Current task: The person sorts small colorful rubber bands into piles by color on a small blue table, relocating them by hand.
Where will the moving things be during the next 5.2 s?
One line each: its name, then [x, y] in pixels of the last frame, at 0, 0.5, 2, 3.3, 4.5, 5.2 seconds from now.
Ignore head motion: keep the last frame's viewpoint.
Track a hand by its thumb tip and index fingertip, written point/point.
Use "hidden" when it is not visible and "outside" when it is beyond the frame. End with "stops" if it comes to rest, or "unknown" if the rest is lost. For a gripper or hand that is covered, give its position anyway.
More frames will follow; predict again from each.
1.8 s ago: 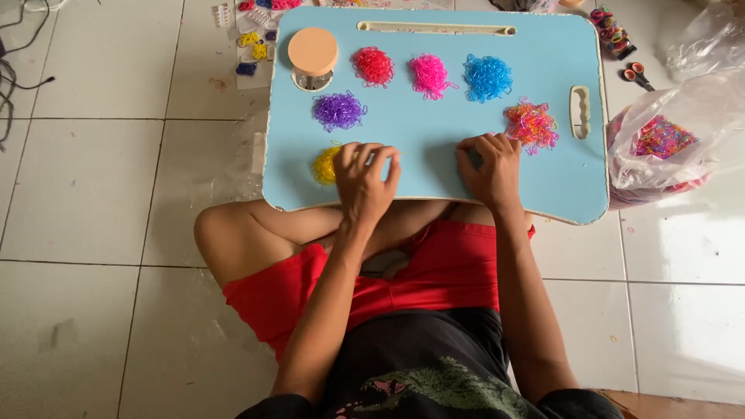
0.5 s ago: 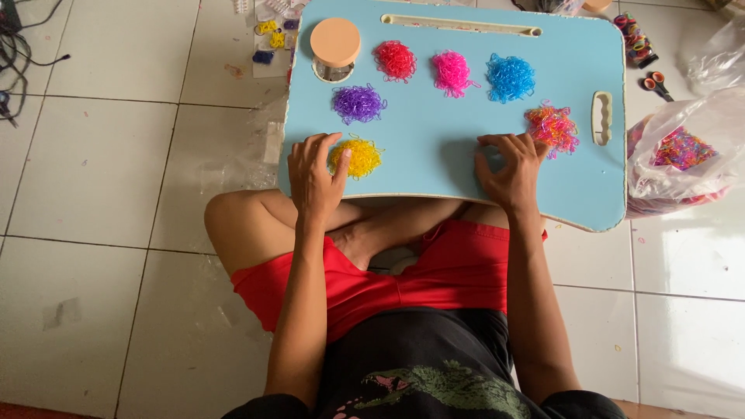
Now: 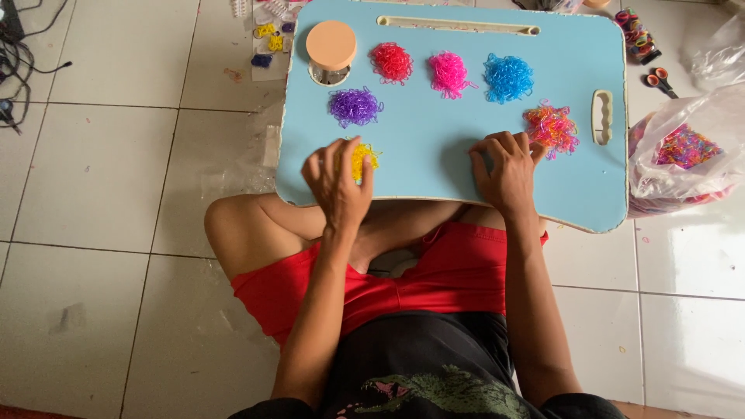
left hand: [366, 156]/[359, 138] [466, 147]/[468, 147] [512, 148]/[510, 150] [513, 163]/[512, 149] [489, 118]/[491, 110] [501, 147]/[497, 152]
right hand: [474, 155]/[475, 153] [481, 144]/[484, 147] [546, 164]/[562, 140] [549, 168]/[567, 145] [544, 167]/[556, 145] [541, 166]/[554, 146]

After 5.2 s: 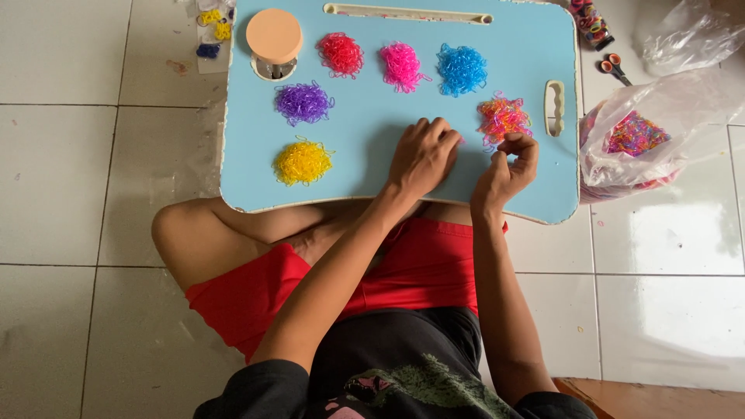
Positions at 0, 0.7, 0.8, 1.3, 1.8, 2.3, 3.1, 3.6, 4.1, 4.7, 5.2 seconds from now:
small blue rubber band: hidden hidden hidden hidden [403, 158] [393, 139] [439, 67] hidden hidden hidden hidden
left hand: [456, 141]/[452, 146] [402, 156]/[400, 142] [401, 156]/[401, 138] [397, 151]/[398, 147] [383, 143]/[384, 147] [382, 140]/[381, 137] [395, 153]/[395, 145] [388, 132]/[386, 142] [382, 60]/[382, 50] [509, 113]/[519, 86] [516, 146]/[518, 112]
right hand: [494, 160]/[505, 139] [429, 150]/[430, 141] [426, 148]/[429, 140] [432, 143]/[436, 148] [408, 63]/[406, 57] [391, 146]/[393, 144] [440, 71]/[432, 69] [469, 143]/[463, 142] [496, 149]/[495, 142] [486, 156]/[523, 123] [487, 169]/[520, 126]

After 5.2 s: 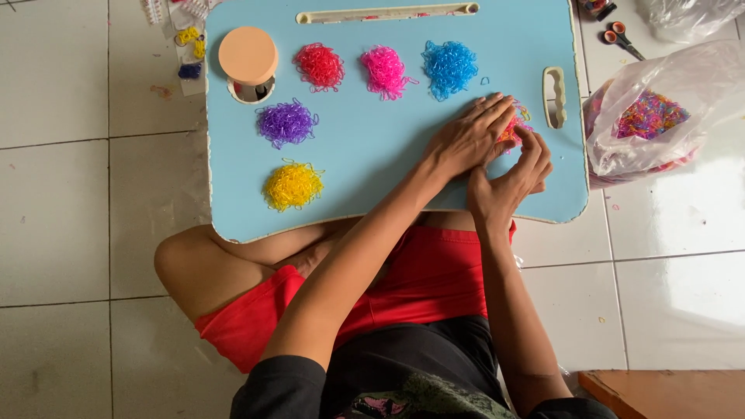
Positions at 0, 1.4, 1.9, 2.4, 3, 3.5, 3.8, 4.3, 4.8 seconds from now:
mixed-color rubber band pile: [510, 128] [492, 139] [499, 130] stops
left hand: [517, 143]/[516, 105] [435, 181]/[437, 152] [435, 185]/[437, 156] [426, 172]/[425, 142] [423, 169]/[421, 155] [424, 171]/[424, 152] [425, 171]/[424, 157] [426, 173]/[428, 156] [423, 170]/[422, 169]
right hand: [486, 175]/[517, 128] [483, 149]/[481, 131] [480, 142]/[481, 133] [440, 154]/[439, 148] [441, 164]/[441, 162] [448, 158]/[447, 157] [442, 160]/[441, 158] [434, 162]/[436, 161] [433, 169]/[430, 170]

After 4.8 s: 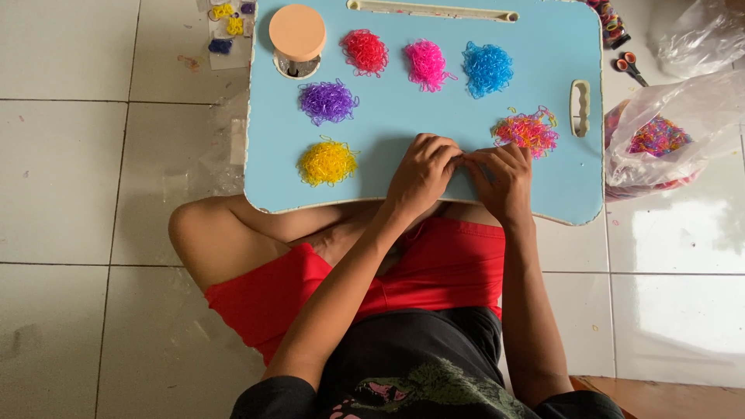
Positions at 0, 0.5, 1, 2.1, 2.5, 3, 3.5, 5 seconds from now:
left hand: [457, 159]/[457, 157] [444, 157]/[454, 150] [447, 162]/[453, 159] [440, 113]/[434, 123] [348, 38]/[362, 46] [439, 147]/[446, 144] [442, 154]/[439, 157] [458, 158]/[460, 155]
right hand: [468, 158]/[465, 158] [473, 149]/[472, 150] [480, 153]/[472, 151] [486, 153]/[484, 150] [484, 155]/[484, 153] [461, 159]/[463, 151] [465, 156]/[471, 158] [470, 159]/[476, 153]

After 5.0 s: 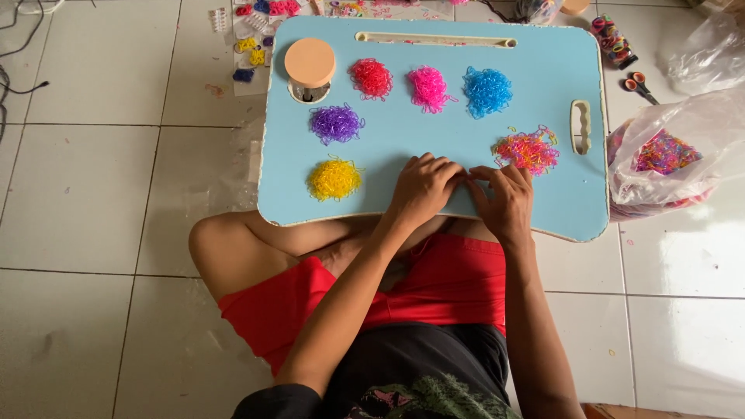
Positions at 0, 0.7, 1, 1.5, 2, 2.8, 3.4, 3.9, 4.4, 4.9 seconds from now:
left hand: [457, 176]/[459, 174] [341, 173]/[338, 173] [370, 176]/[360, 163] [367, 174]/[358, 165] [370, 180]/[357, 153] [299, 159]/[318, 148] [304, 161]/[320, 149] [372, 184]/[356, 151] [369, 186]/[354, 151] [367, 191]/[355, 154]
right hand: [469, 177]/[473, 171] [471, 173]/[476, 171] [475, 174]/[476, 170] [524, 171]/[525, 162] [490, 167]/[498, 155] [485, 166]/[490, 155] [432, 156]/[434, 162] [431, 150]/[430, 137] [518, 130]/[518, 127] [362, 165]/[367, 169]

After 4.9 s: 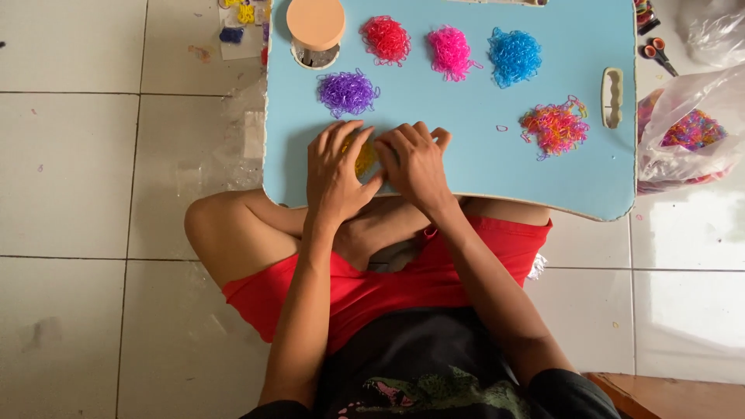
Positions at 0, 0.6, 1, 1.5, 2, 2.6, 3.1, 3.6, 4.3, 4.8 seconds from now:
left hand: [384, 171]/[372, 130] [385, 169]/[376, 135] [390, 164]/[387, 147] [387, 162]/[382, 143] [311, 139]/[319, 118] [319, 139]/[325, 123] [326, 139]/[332, 127] [331, 141]/[333, 128] [334, 140]/[333, 125] [324, 139]/[337, 122]
right hand: [378, 142]/[384, 146] [383, 149]/[379, 151] [460, 149]/[455, 144] [530, 151]/[531, 140] [524, 145]/[521, 137] [500, 133]/[503, 129] [578, 164]/[571, 159] [605, 115]/[600, 107] [557, 109]/[554, 109] [403, 142]/[394, 141]

